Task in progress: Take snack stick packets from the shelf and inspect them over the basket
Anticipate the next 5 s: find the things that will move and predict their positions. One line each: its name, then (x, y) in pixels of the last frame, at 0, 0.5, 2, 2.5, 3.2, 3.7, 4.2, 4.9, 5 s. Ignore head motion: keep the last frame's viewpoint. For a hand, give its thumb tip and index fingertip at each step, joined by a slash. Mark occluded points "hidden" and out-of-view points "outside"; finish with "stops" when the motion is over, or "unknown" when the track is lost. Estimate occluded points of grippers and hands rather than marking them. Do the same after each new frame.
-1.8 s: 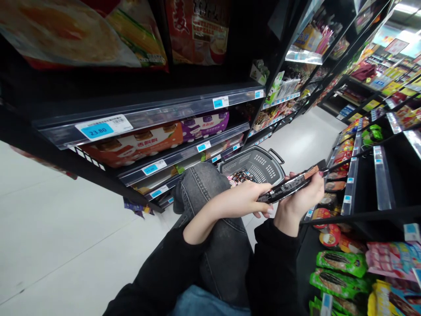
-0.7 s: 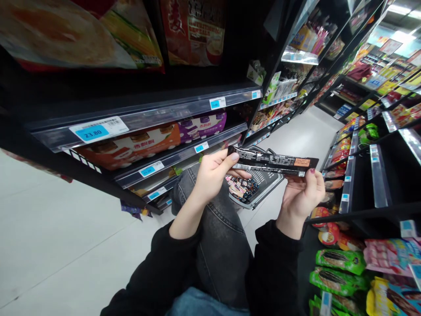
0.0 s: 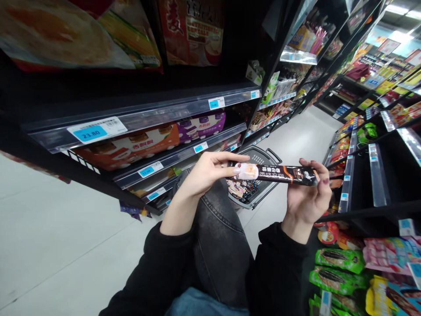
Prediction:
black and orange snack stick packet: (273, 173) (271, 183) (273, 167) (276, 163) (278, 162) (275, 160) (275, 159) (286, 161) (289, 160)
left hand: (244, 171)/(248, 159) (255, 202)/(258, 195) (269, 197)/(262, 188) (269, 195)/(262, 192) (270, 193)/(257, 193) (267, 189)/(261, 191) (273, 189)/(260, 189) (274, 196)/(266, 187) (274, 195)/(267, 186)
right hand: (323, 177)/(315, 165) (292, 168)/(302, 159) (278, 166)/(280, 162) (258, 176)/(262, 165) (259, 174)/(261, 168) (258, 174)/(256, 166) (259, 170)/(255, 165) (265, 170)/(267, 162) (265, 170)/(268, 162)

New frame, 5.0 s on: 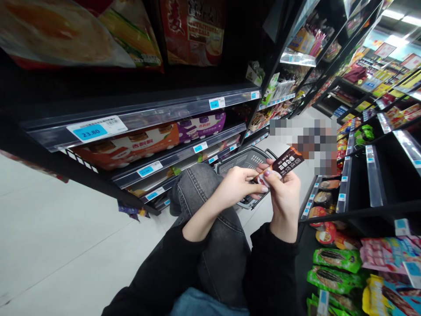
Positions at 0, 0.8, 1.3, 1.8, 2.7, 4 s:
black and orange snack stick packet: (289, 161) (306, 167) (291, 166) (289, 168) (291, 170) (268, 176)
left hand: (275, 194)/(267, 186) (269, 191)/(275, 188) (269, 181)/(262, 161) (265, 182)/(259, 163) (260, 173)/(257, 166) (234, 172)/(243, 165)
right hand: (266, 170)/(268, 162) (274, 187)/(271, 166) (275, 174)/(278, 155) (275, 176)/(277, 158) (274, 175)/(276, 163) (313, 168)/(293, 168)

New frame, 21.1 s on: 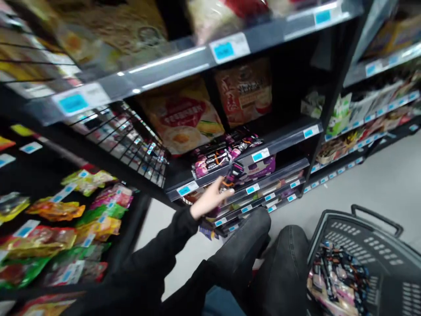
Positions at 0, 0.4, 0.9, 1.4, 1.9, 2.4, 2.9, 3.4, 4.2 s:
black and purple snack stick packet: (232, 177) (205, 159) (202, 160) (178, 166) (223, 235) (258, 232) (267, 273) (257, 300) (275, 303)
left hand: (234, 189)/(230, 180) (205, 162)/(199, 152) (198, 163)/(199, 154) (182, 170)/(183, 161) (218, 244)/(222, 252) (229, 208)/(243, 201) (250, 263)/(260, 261) (248, 315)/(254, 311) outside/(266, 309)

